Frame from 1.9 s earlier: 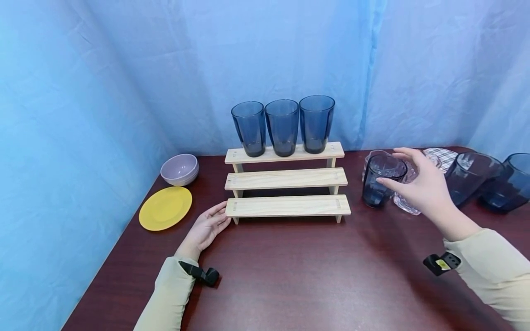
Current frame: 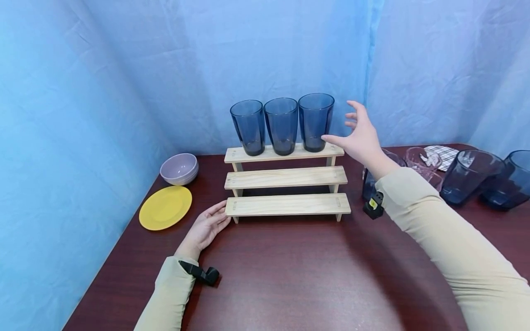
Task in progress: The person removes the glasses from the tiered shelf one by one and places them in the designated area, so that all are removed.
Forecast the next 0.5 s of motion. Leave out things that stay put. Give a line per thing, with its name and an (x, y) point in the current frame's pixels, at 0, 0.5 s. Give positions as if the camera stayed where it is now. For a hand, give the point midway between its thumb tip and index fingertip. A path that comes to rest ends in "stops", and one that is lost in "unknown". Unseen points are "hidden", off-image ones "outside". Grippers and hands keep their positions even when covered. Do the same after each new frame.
right hand: (339, 118) (328, 111)

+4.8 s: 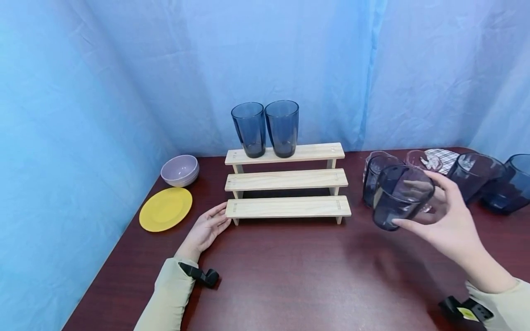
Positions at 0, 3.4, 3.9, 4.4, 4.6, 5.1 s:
tall dark blue glass: (400, 197) hidden (497, 215) stops

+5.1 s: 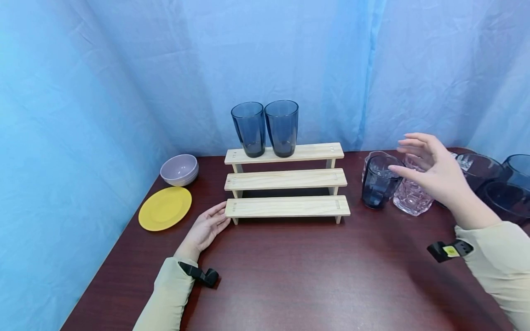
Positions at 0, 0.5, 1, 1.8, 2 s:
right hand: (399, 152) (369, 139) (348, 129) (313, 125) (303, 129)

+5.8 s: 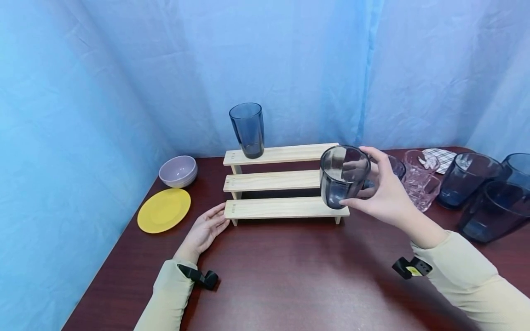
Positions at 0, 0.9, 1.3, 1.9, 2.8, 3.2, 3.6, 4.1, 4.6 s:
tall dark blue glass: (342, 177) (389, 196) (414, 205) (428, 218) (441, 221) (442, 215) (442, 211) stops
right hand: (354, 175) (400, 197) (423, 206) (439, 216) (449, 214) (453, 209) (451, 205) (450, 203) (461, 200)

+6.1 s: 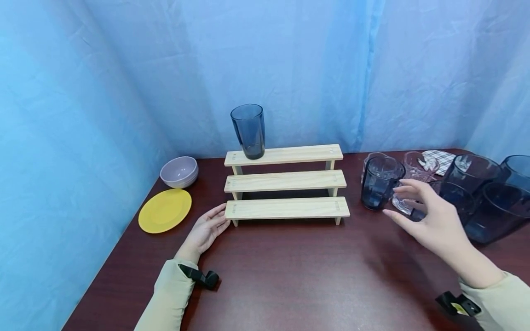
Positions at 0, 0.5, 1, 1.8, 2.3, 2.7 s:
right hand: (395, 196) (360, 195) (325, 178) (293, 146) (277, 138) (270, 134)

